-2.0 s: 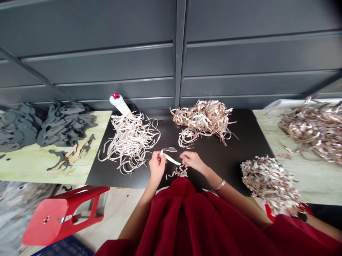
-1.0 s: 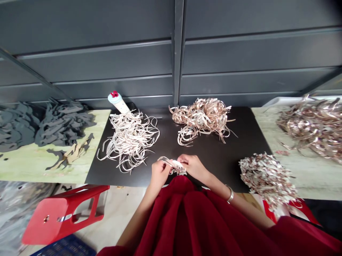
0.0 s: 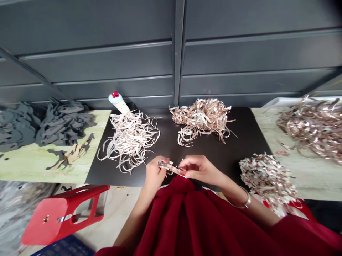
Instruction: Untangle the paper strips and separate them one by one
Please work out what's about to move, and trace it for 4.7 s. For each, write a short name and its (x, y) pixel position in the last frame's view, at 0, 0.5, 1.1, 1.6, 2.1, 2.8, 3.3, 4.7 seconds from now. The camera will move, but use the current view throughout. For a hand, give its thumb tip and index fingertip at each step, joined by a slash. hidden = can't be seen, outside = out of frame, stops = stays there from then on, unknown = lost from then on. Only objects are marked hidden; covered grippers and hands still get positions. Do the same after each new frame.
cream paper strip with metallic coating: (169, 166) (166, 154) (187, 166) (172, 175) (166, 166) (161, 170) (161, 164) (162, 196)
left hand: (167, 160)/(169, 165) (176, 166)/(176, 168) (179, 173)/(180, 176) (173, 174)/(177, 174) (164, 173)/(165, 176) (166, 169)/(167, 170) (169, 168)/(167, 167) (178, 169)/(180, 179)
right hand: (182, 172)/(181, 171) (181, 166)/(179, 171) (185, 160)/(184, 166) (177, 155)/(179, 159) (185, 157)/(184, 160) (182, 164)/(182, 159) (180, 165)/(179, 167) (182, 169)/(180, 171)

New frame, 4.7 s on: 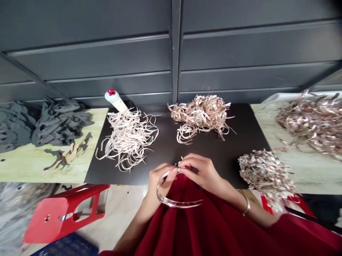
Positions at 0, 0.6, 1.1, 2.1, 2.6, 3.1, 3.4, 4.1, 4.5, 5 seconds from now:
cream paper strip with metallic coating: (161, 196) (161, 196) (164, 169) (152, 188) (167, 152) (168, 156) (174, 156) (179, 154) (171, 159) (174, 163)
left hand: (176, 168)/(179, 178) (178, 173)/(179, 180) (181, 171)/(180, 180) (177, 170)/(176, 182) (175, 164)/(170, 175) (177, 173)/(173, 184) (176, 174)/(175, 187) (175, 174)/(176, 188) (182, 178)/(179, 160) (180, 178)/(179, 162)
right hand: (181, 168)/(179, 170) (181, 169)/(183, 175) (184, 178)/(187, 182) (178, 177)/(181, 179) (173, 169)/(176, 171) (174, 176)/(177, 178) (185, 176)/(184, 178) (183, 168)/(185, 175) (175, 171)/(175, 171) (184, 164)/(173, 163)

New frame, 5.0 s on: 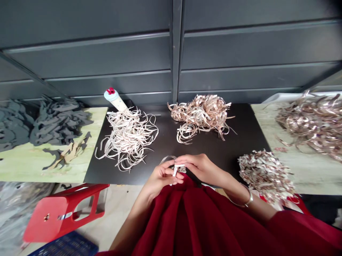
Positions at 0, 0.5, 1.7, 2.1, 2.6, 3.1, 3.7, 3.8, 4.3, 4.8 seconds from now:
left hand: (180, 179)/(179, 162) (177, 173)/(173, 165) (175, 168)/(176, 173) (175, 173)/(175, 183) (179, 171)/(175, 180) (183, 170)/(182, 158) (175, 171)/(175, 155) (174, 171)/(175, 156) (175, 169)/(176, 161) (177, 169)/(178, 167)
right hand: (185, 164)/(173, 164) (183, 170)/(170, 167) (199, 161)/(197, 159) (210, 158)/(214, 158) (186, 163)/(185, 157) (177, 163)/(177, 164) (173, 167)/(177, 166) (173, 167)/(177, 168) (179, 163)/(174, 161) (184, 163)/(177, 156)

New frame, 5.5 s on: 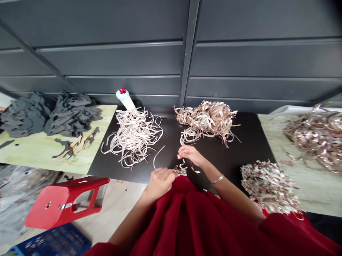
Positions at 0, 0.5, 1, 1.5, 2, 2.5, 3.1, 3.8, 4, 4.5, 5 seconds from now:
cream paper strip with metallic coating: (155, 161) (151, 161) (146, 158) (143, 156) hidden hidden hidden hidden hidden hidden hidden
cream paper strip with metallic coating: hidden hidden hidden hidden (184, 146) (185, 144) (171, 167) (160, 163) (169, 168) (171, 188) (172, 190)
left hand: (172, 174)/(176, 177) (153, 163)/(155, 163) unknown
right hand: (179, 154)/(180, 152) (181, 171)/(178, 166) (180, 171)/(181, 171) (194, 150)/(193, 148) (191, 152)/(190, 152) (188, 150)/(187, 152) (184, 162)/(180, 162) (180, 166)/(178, 168) (182, 165)/(180, 165) (185, 163)/(179, 164) (182, 164)/(179, 169)

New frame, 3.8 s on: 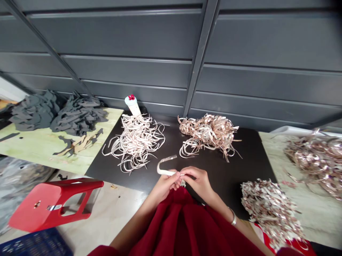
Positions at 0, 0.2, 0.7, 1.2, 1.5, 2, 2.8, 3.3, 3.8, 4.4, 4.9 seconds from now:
cream paper strip with metallic coating: (162, 170) (170, 176) (171, 197) (172, 199) (172, 201) (175, 201) (169, 200) (165, 198) (177, 176) (158, 176) (161, 160)
left hand: (180, 173)/(180, 180) (181, 174)/(180, 181) (181, 174)/(185, 178) (182, 175)/(182, 186) (182, 176)/(180, 189) (183, 176)/(181, 188) (183, 175)/(183, 186) (184, 179)/(181, 189) (178, 168)/(176, 179) (162, 182)/(159, 182) (158, 168)/(157, 170)
right hand: (182, 175)/(180, 177) (184, 174)/(181, 174) (187, 172)/(181, 173) (184, 174)/(180, 178) (185, 172)/(183, 181) (185, 173)/(185, 182) (184, 172)/(185, 177) (184, 176)/(187, 181) (180, 173)/(182, 179) (180, 179)/(180, 183) (184, 167)/(182, 170)

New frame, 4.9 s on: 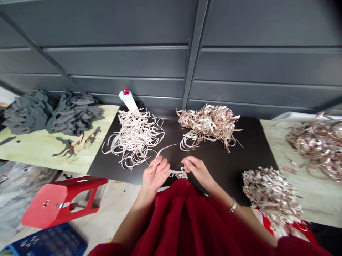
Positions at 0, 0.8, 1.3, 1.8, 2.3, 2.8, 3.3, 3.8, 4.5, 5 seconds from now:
cream paper strip with metallic coating: (160, 156) (171, 156) (175, 164) (183, 161) (180, 159) (181, 163) (177, 167) (176, 167) (177, 174) (177, 165)
left hand: (158, 165)/(156, 166) (168, 157)/(167, 164) (185, 180)/(178, 187) (182, 180)/(178, 189) (183, 179)/(182, 188) (184, 181)/(185, 180) (187, 180)/(181, 167) (183, 176)/(177, 160) (183, 187)/(180, 180) (180, 172)/(179, 168)
right hand: (184, 161)/(182, 164) (184, 172)/(185, 177) (180, 179)/(181, 186) (192, 181)/(191, 186) (183, 177)/(188, 181) (185, 176)/(186, 181) (186, 174)/(176, 173) (188, 174)/(177, 170) (193, 168)/(190, 172) (201, 164)/(200, 169)

